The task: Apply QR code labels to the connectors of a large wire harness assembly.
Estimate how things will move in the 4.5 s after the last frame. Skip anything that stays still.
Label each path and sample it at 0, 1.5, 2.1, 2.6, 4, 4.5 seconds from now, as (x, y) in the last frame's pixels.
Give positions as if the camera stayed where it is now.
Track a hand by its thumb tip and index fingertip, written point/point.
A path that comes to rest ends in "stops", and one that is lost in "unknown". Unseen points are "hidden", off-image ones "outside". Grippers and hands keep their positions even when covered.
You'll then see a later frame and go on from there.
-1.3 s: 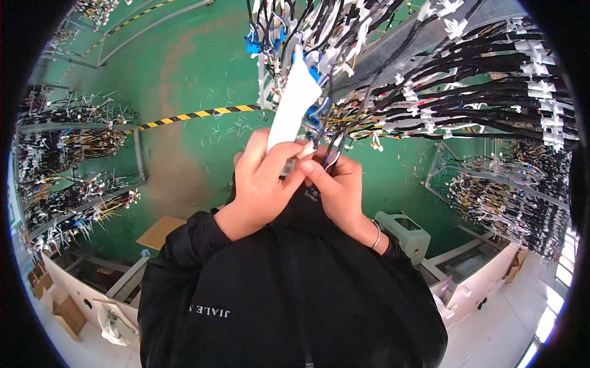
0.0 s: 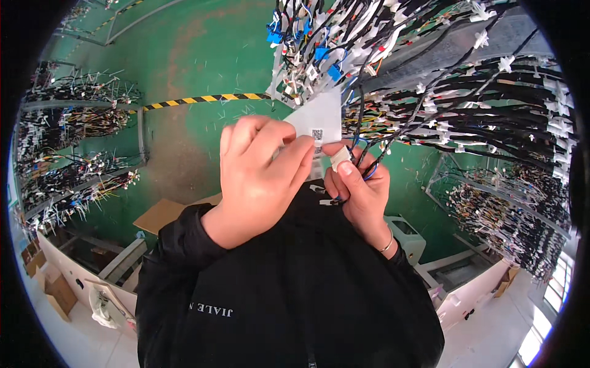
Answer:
white QR code label sheet: (315, 127) (288, 145) (290, 154) (287, 154) (309, 136) hidden
black wire harness with white connector: (341, 159) (341, 176) (343, 192) (342, 190) (345, 173) (344, 168)
left hand: (300, 151)/(305, 141) (303, 185)/(316, 178) (313, 210)/(330, 196) (325, 203)/(338, 195) (321, 179)/(342, 174) (320, 180)/(333, 169)
right hand: (343, 162)/(330, 148) (356, 175)/(317, 171) (356, 199)/(324, 196) (355, 198)/(322, 194) (362, 177)/(315, 167) unknown

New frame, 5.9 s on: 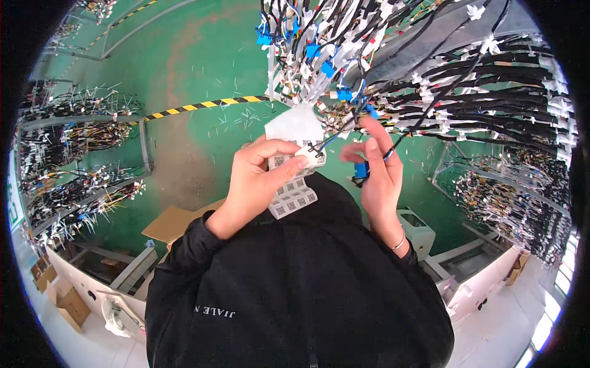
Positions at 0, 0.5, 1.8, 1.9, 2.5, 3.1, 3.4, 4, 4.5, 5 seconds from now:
white QR code label sheet: (293, 161) (288, 92) (318, 114) (319, 115) (322, 122) (318, 124) (318, 124) (314, 127) (320, 132) (286, 162)
black wire harness with white connector: hidden hidden (344, 173) (343, 174) (335, 183) (329, 184) (329, 183) (329, 186) (329, 185) (347, 187)
left hand: (304, 164)/(299, 152) (310, 174)/(322, 161) (321, 154)/(334, 142) (321, 156)/(333, 143) (314, 158)/(325, 145) (314, 166)/(323, 153) (314, 165)/(324, 154) (310, 165)/(319, 154) (307, 164)/(311, 149) (322, 200)/(337, 200)
right hand: (370, 141)/(361, 121) (333, 160)/(320, 160) (334, 186)/(343, 162) (333, 188)/(342, 163) (321, 194)/(330, 165) (317, 195)/(327, 164) (317, 193)/(327, 163) (316, 195)/(327, 167) (320, 195)/(328, 167) (361, 198)/(327, 183)

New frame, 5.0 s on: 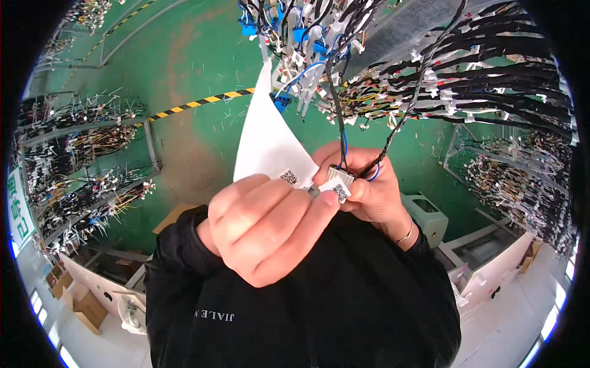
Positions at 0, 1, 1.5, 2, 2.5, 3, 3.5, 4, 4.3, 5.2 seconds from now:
white QR code label sheet: (272, 156) (280, 150) (284, 150) (300, 127) (305, 117) (297, 118) (284, 123) (306, 137) (248, 109) (298, 152)
black wire harness with white connector: (339, 180) (341, 178) (341, 177) (351, 165) (345, 166) (348, 161) (341, 142) (349, 141) hidden hidden
black wire harness with white and blue connectors: hidden hidden hidden hidden hidden hidden hidden (325, 168) (308, 141) (332, 160)
left hand: (312, 195)/(323, 196) (315, 203)/(323, 183) (314, 200)/(323, 181) (321, 189)/(339, 161) (324, 177)/(343, 162) (324, 177)/(336, 151) (282, 144)/(226, 83) (323, 172)/(322, 161) (302, 151)/(300, 141) (291, 155)/(285, 125)
right hand: (353, 192)/(319, 176) (345, 212)/(323, 169) (340, 208)/(322, 168) (360, 173)/(329, 159) (357, 166)/(321, 149) (362, 160)/(320, 144) (361, 137)/(320, 131) (376, 107)/(355, 85) (330, 150)/(326, 132) (333, 177)/(336, 151)

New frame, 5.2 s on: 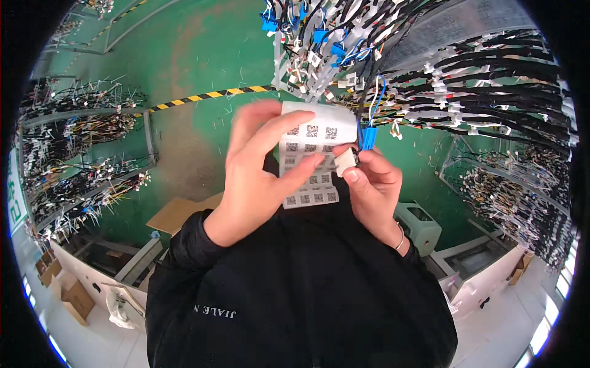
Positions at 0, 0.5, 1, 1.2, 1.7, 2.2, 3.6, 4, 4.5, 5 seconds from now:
white QR code label sheet: (313, 152) (332, 147) (332, 144) (332, 145) (331, 159) (307, 148) (309, 152) stops
black wire harness with white and blue connectors: (346, 162) (342, 169) (342, 170) (339, 171) (345, 172) (354, 172) (352, 178) stops
left hand: (306, 155)/(304, 123) (313, 156)/(319, 142) (314, 156)/(321, 144) (314, 156)/(321, 145) (315, 154)/(320, 145) (325, 177)/(335, 174) (322, 206)/(343, 185) stops
right hand: (345, 178)/(350, 153) (332, 187)/(344, 157) (326, 187)/(341, 155) (326, 186)/(341, 157) (339, 186)/(342, 157) (359, 187)/(350, 156) (359, 196)/(357, 161) stops

